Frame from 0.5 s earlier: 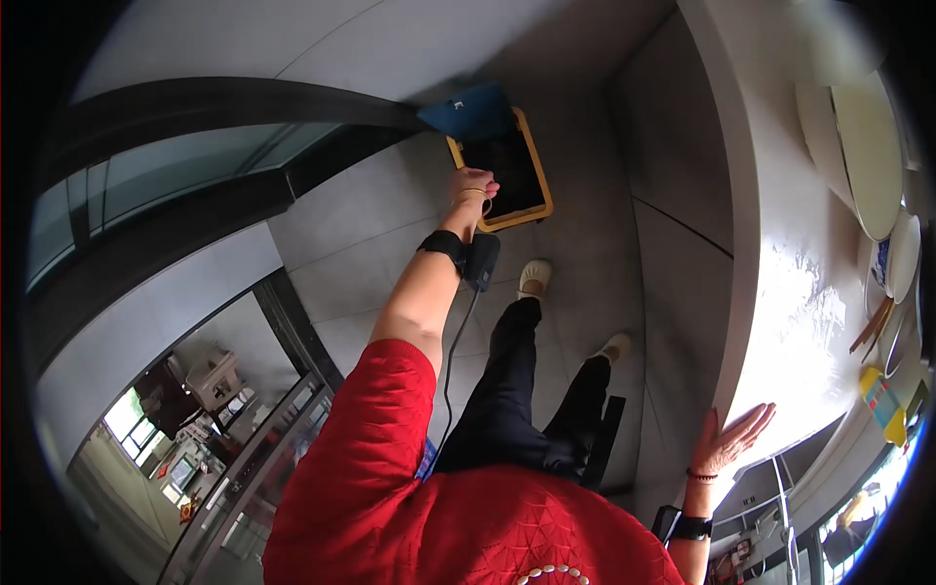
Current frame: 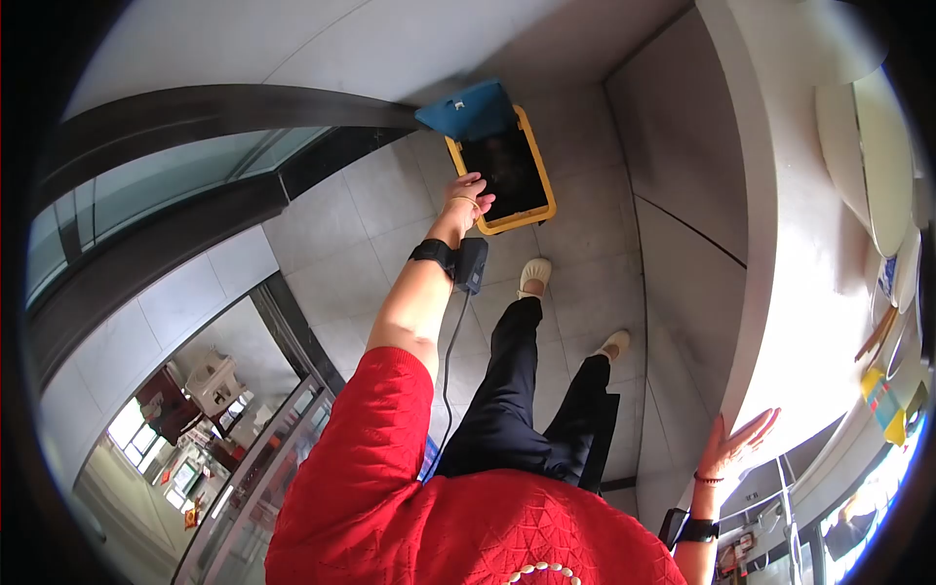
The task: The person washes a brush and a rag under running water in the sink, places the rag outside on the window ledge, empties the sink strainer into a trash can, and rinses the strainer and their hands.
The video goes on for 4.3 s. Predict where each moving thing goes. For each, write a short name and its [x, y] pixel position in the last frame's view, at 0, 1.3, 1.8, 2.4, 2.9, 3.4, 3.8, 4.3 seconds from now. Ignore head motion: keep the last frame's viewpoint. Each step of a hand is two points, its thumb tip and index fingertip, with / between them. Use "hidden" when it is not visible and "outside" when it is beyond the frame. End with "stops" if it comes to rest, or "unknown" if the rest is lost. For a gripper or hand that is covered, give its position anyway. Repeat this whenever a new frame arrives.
left hand: [485, 178]/[480, 176] [814, 436]/[839, 418] [794, 504]/[790, 501] [788, 497]/[782, 494] [780, 476]/[798, 469] [775, 462]/[790, 455] [779, 468]/[789, 457] [778, 471]/[791, 460]
right hand: [727, 418]/[776, 407] [756, 506]/[775, 498] [789, 494]/[788, 493] [778, 511]/[781, 508] [776, 519]/[775, 517] [790, 557]/[791, 553] [817, 567]/[818, 565] [830, 560]/[830, 561]

